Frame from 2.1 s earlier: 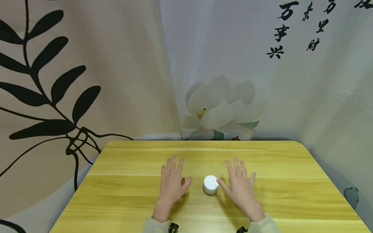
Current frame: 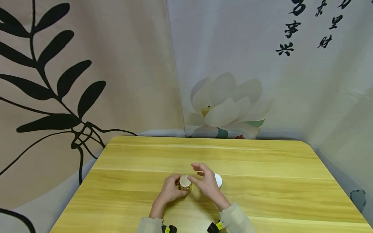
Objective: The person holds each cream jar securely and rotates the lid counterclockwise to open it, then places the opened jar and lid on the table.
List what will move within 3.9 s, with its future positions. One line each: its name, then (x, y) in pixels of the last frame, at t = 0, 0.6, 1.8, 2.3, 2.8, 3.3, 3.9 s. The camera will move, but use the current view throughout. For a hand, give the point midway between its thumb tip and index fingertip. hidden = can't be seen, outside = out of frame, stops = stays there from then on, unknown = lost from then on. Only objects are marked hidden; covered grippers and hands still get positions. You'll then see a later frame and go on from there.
gold cream jar: (185, 186) (187, 183) (210, 172) (217, 171) (216, 173) stops
gold lid with white lining: (185, 181) (188, 178) (212, 165) (219, 164) (220, 166) stops
left hand: (183, 187) (187, 182) (209, 171) (215, 171) (216, 173) stops
right hand: (186, 170) (190, 168) (210, 163) (214, 164) stops

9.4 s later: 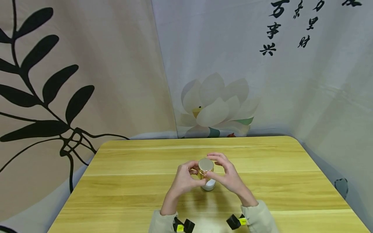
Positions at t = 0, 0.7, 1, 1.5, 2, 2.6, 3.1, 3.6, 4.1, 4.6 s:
gold cream jar: (203, 173) (204, 173) (203, 173) (203, 173) (204, 173) (202, 171) (196, 171) stops
gold lid with white lining: (206, 166) (206, 166) (206, 166) (206, 166) (207, 164) (218, 161) (230, 162) (240, 166) (250, 171) (255, 174)
left hand: (203, 173) (203, 174) (203, 173) (202, 173) (202, 173) (199, 173) (194, 173) stops
right hand: (203, 165) (202, 165) (202, 165) (202, 165) (204, 163) (215, 160) (227, 162) (238, 166) (248, 171) (250, 175)

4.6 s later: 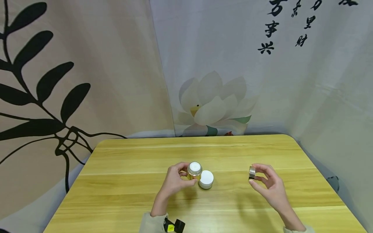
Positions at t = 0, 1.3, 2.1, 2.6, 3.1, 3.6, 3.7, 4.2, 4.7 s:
gold cream jar: (195, 171) (193, 170) (192, 171) (191, 170) (189, 170) (184, 170) (183, 169) (179, 170) (178, 173)
gold lid with white lining: (252, 173) (253, 196) (254, 196) (252, 193) stops
left hand: (191, 173) (191, 173) (190, 172) (190, 172) (188, 172) (183, 171) (181, 171) (177, 173) (176, 174)
right hand: (248, 174) (246, 196) (246, 196) (245, 193) stops

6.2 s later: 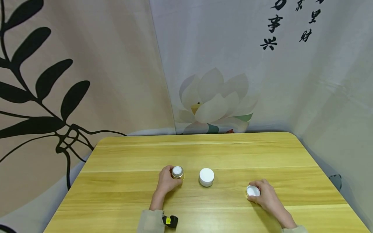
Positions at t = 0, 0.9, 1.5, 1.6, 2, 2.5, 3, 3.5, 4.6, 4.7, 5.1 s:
white cream jar with lid: (206, 177) (206, 177) (206, 177) (206, 177) (206, 177) (207, 177) (206, 177) (207, 176) (203, 162) (203, 160) (202, 150)
left hand: (175, 174) (197, 169) (199, 173) (199, 174) (200, 176) (201, 178) (202, 179) (202, 178) (199, 163) (199, 161) (198, 151)

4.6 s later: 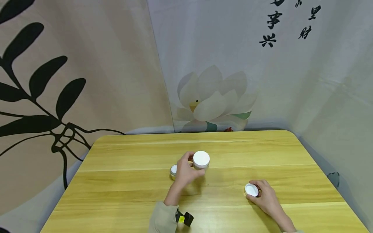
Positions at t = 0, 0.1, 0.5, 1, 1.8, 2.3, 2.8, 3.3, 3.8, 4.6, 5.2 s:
white cream jar with lid: (201, 161) (201, 159) (200, 149) (199, 142) (200, 142) (202, 143) (203, 143) stops
left hand: (197, 162) (197, 160) (196, 150) (196, 143) (197, 144) (198, 145) (199, 146) stops
right hand: (244, 190) (244, 190) (244, 190) (242, 183) (224, 150) (207, 141) (202, 141) (202, 142) stops

